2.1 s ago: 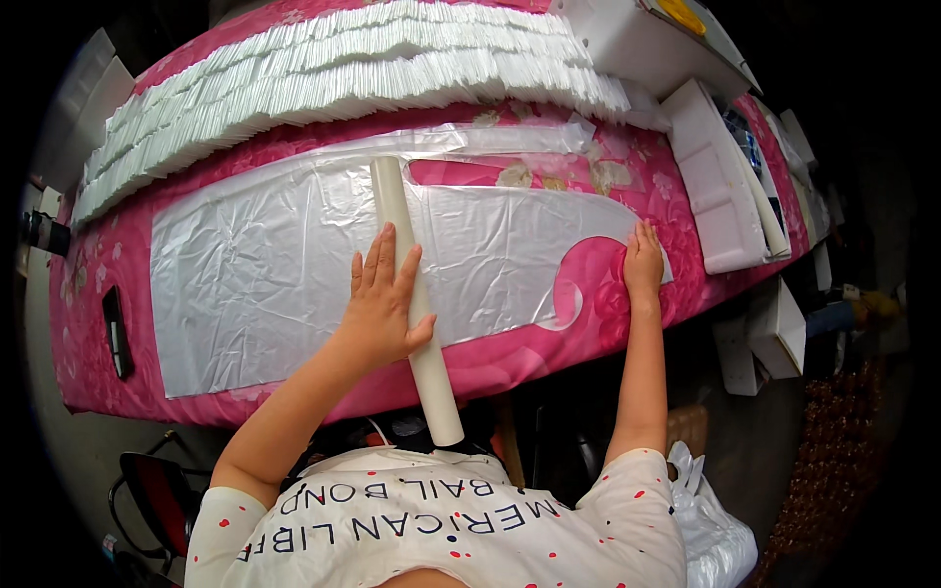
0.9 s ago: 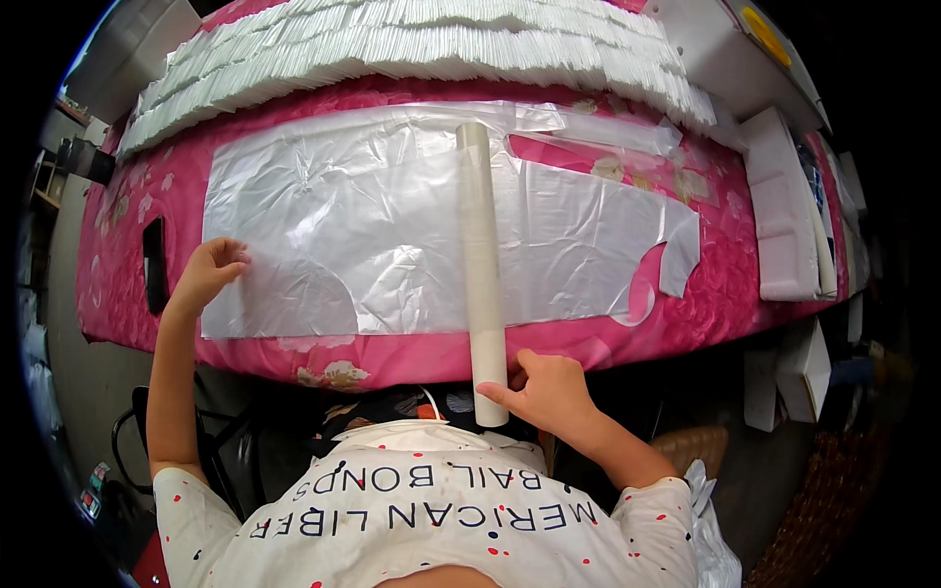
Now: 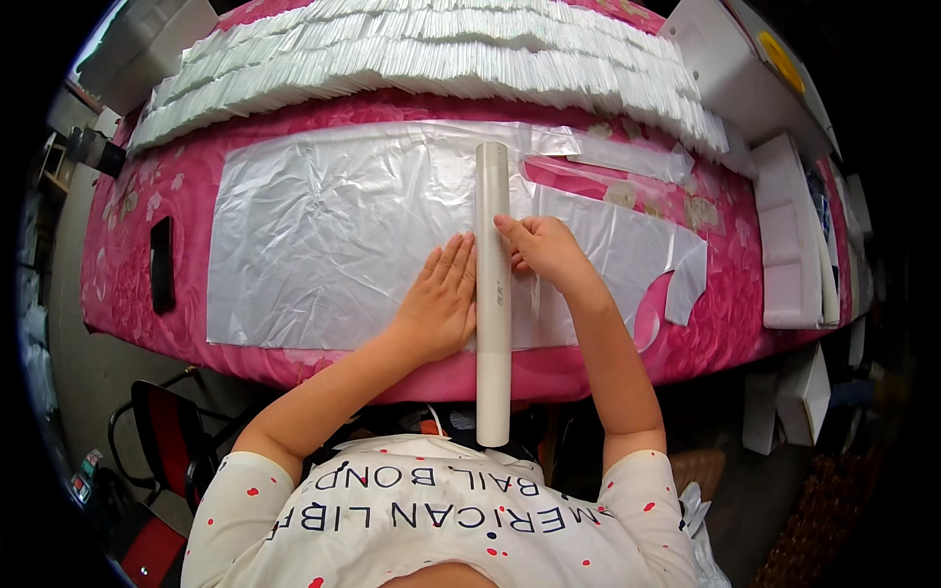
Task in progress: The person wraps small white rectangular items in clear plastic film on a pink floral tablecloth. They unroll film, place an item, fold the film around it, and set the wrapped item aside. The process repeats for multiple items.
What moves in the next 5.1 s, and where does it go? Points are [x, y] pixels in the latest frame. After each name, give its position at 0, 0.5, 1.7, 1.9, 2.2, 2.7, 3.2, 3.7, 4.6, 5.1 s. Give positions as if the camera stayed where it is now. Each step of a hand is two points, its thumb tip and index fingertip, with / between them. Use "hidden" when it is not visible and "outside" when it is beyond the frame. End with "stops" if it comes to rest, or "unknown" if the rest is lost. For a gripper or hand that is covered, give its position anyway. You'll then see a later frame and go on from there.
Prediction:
cream plastic pipe: [494, 291] [494, 291] [439, 288] [336, 290] [273, 293] [295, 282] [350, 269] [359, 267] [293, 279] [237, 295]
translucent white plastic bag: [368, 243] [357, 235] [345, 243] [307, 260] [270, 266] [279, 257] [318, 253] [322, 256] [282, 241] [237, 258]
left hand: [473, 302]/[471, 247] [476, 304]/[474, 251] [306, 290]/[290, 230] [214, 334]/[198, 289] [265, 398]/[251, 359] [277, 394]/[272, 362] [307, 372]/[310, 345] [314, 358]/[321, 349] [215, 280]/[213, 263] [277, 385]/[263, 362]
right hand: [497, 216]/[500, 245] [622, 92]/[599, 70] [395, 360]/[378, 304] [309, 431]/[277, 390] [300, 364]/[267, 313] [306, 358]/[284, 303] [344, 333]/[321, 282] [359, 331]/[340, 279] [282, 348]/[258, 298] [211, 299]/[214, 246]

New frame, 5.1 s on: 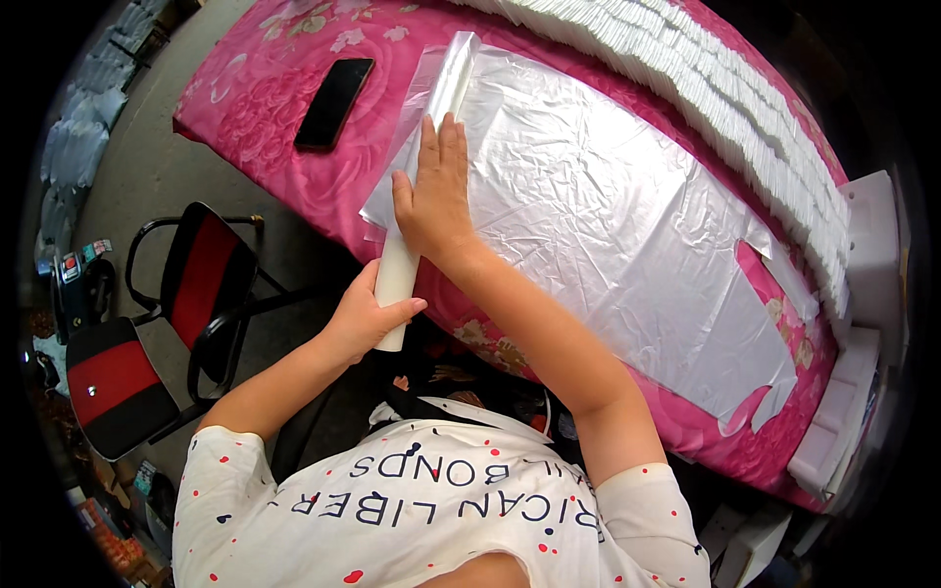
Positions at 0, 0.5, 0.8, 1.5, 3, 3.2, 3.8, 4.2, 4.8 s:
cream plastic pipe: [419, 184] [625, 198] [615, 214] [664, 270] [526, 334] [525, 339] [604, 315] [640, 306] [657, 306]
translucent white plastic bag: [429, 147] [675, 183] [674, 209] [730, 275] [603, 321] [623, 305] [653, 308] [682, 292] [691, 295]
left hand: [423, 303]/[407, 268] [562, 347]/[558, 301] [566, 356]/[565, 320] [578, 338]/[614, 351] [476, 386]/[490, 372] [470, 386]/[484, 378] [572, 319]/[608, 291] [579, 423]/[634, 369] [575, 434]/[626, 379]
right hand: [396, 171]/[433, 121] [682, 203]/[604, 175] [632, 285]/[625, 259] [625, 353]/[628, 319] [675, 278]/[672, 287] [722, 269]/[718, 273] [736, 258]/[732, 262] [721, 243]/[719, 250] [659, 346]/[680, 307]

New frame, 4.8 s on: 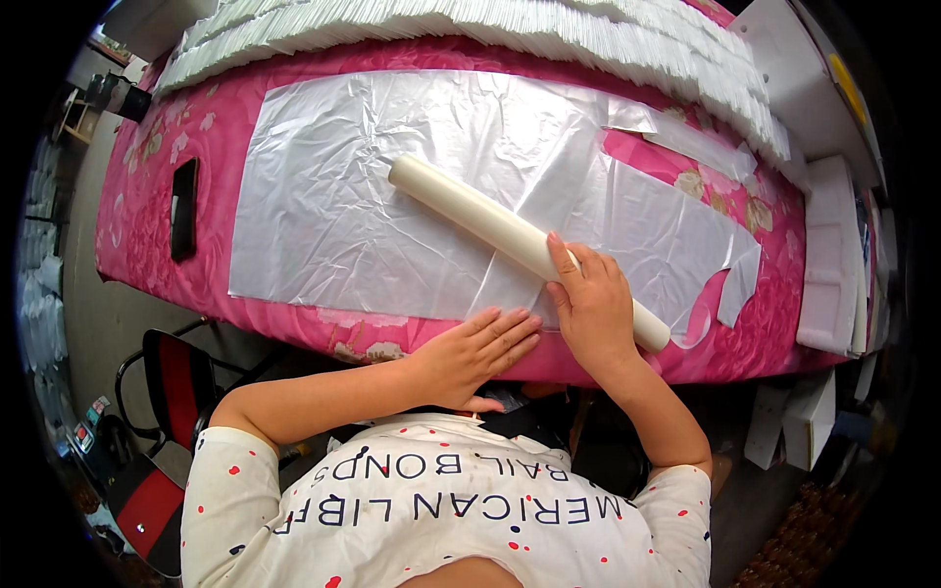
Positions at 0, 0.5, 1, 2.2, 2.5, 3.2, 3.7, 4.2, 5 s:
cream plastic pipe: [532, 247] [566, 277] [511, 133] [512, 173] stops
translucent white plastic bag: [541, 218] [541, 218] [541, 218] [533, 271] [537, 232] [542, 239] [513, 323] [515, 294] [525, 268]
left hand: [505, 409]/[534, 335] [484, 386]/[530, 334] [493, 369]/[531, 339] [500, 314]/[511, 246] [526, 320]/[535, 249] [503, 269]/[528, 238] [492, 378]/[514, 338] [483, 324]/[491, 298] [545, 332]/[521, 233]
right hand: [553, 287]/[552, 238] [609, 304]/[597, 260] [543, 145]/[519, 113] [547, 280]/[542, 264] [542, 252]/[546, 258] [571, 251]/[545, 221] [530, 333]/[518, 317] [538, 303]/[535, 300] [532, 271]/[544, 293]

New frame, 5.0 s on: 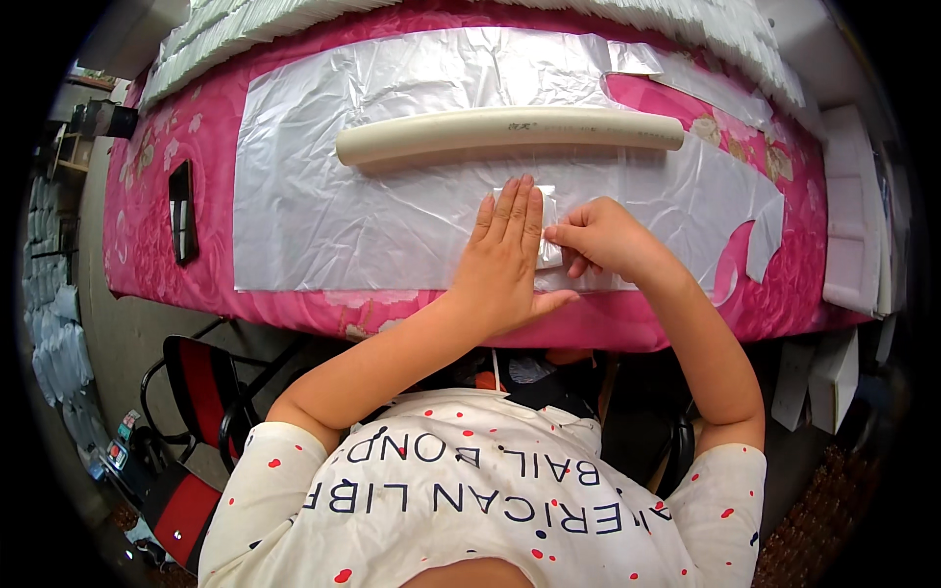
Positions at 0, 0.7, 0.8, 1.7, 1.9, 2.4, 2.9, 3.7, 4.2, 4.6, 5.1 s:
cream plastic pipe: [512, 128] [512, 128] [512, 128] [512, 128] [512, 128] [512, 128] [493, 149] [559, 195] [570, 198] [568, 199] [596, 200]
translucent white plastic bag: [541, 228] [522, 219] [563, 205] [806, 135] [810, 110] [791, 88] hidden hidden hidden hidden hidden
translucent white plastic bag: [463, 169] [463, 169] [463, 169] [463, 169] [463, 169] [463, 169] [463, 169] [463, 169] [463, 169] [463, 169] [505, 161]
left hand: [567, 296]/[535, 192] [427, 334]/[447, 331] [410, 342]/[428, 340] [467, 301]/[467, 238] [461, 306]/[461, 241] [462, 309]/[462, 252] [527, 268]/[528, 188] [581, 279]/[578, 241] [583, 281]/[596, 243] [579, 286]/[594, 246] [629, 279]/[644, 235]
right hand: [549, 231]/[564, 254] [474, 253]/[478, 188] [434, 291]/[438, 219] [813, 152]/[824, 143] [818, 116]/[826, 114] [790, 81]/[799, 74] [583, 199]/[583, 167] [694, 241]/[713, 199] [591, 250]/[610, 194] [765, 232]/[778, 218] [715, 238]/[730, 238]

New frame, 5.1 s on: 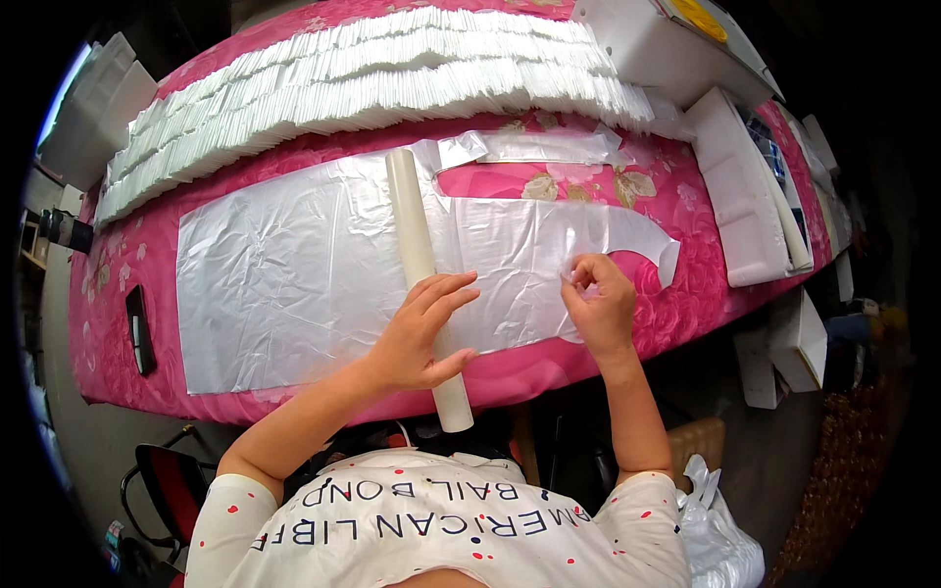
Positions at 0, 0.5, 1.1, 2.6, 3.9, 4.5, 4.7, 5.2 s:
cream plastic pipe: [425, 288] [426, 290] [444, 290] [436, 289] [437, 288] [244, 319] [227, 323] [200, 329]
translucent white plastic bag: [382, 265] [348, 285] [334, 281] [329, 271] [323, 271] [236, 293] [224, 291] [192, 289]
left hand: [471, 344]/[479, 304] [244, 335]/[251, 337] [247, 288]/[250, 260] [419, 320]/[411, 264] [362, 169]/[394, 183] [163, 341]/[173, 323] [197, 400]/[185, 377] [194, 430]/[234, 383]
right hand: [565, 283]/[578, 278] [443, 404]/[476, 371] [447, 416]/[470, 409] [665, 100]/[652, 83] [453, 328]/[438, 279] [233, 397]/[209, 356] [214, 364]/[197, 329] [156, 294]/[164, 281]

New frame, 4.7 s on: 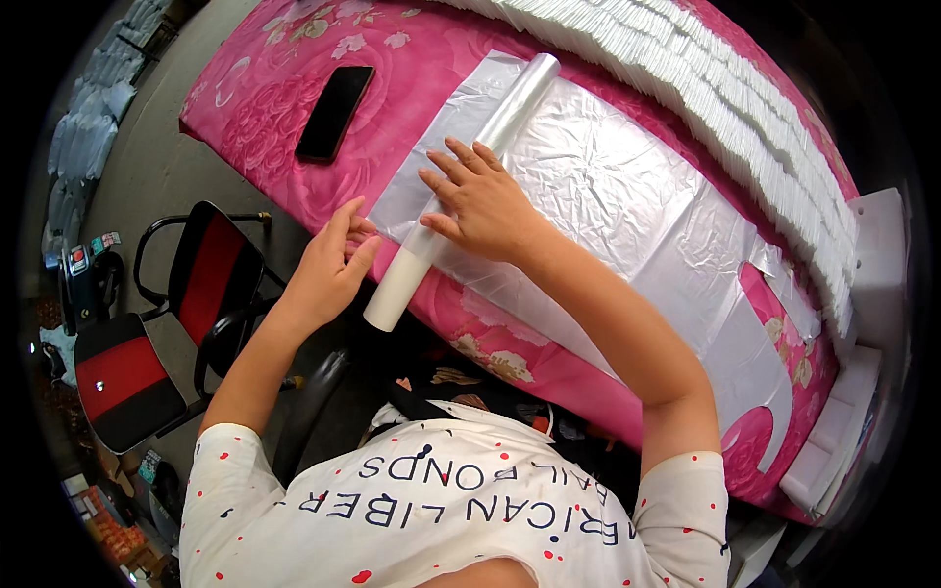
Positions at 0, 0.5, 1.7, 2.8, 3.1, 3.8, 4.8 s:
cream plastic pipe: [457, 188] [452, 182] [514, 340] [615, 307] [642, 308] [682, 321] [716, 234]
translucent white plastic bag: [473, 154] [472, 135] [629, 333] [678, 290] [710, 296] [704, 325] [704, 325]
left hand: [370, 242]/[364, 203] [389, 303]/[453, 269] [466, 396]/[470, 380] [600, 295]/[645, 273] [578, 397]/[627, 351] [584, 441]/[624, 387] [556, 405]/[593, 396]
right hand: [424, 221]/[426, 170] [462, 110]/[448, 97] [677, 269]/[669, 276] [743, 235]/[740, 239] [735, 233]/[732, 241] [685, 354]/[703, 323] [713, 267]/[719, 237]

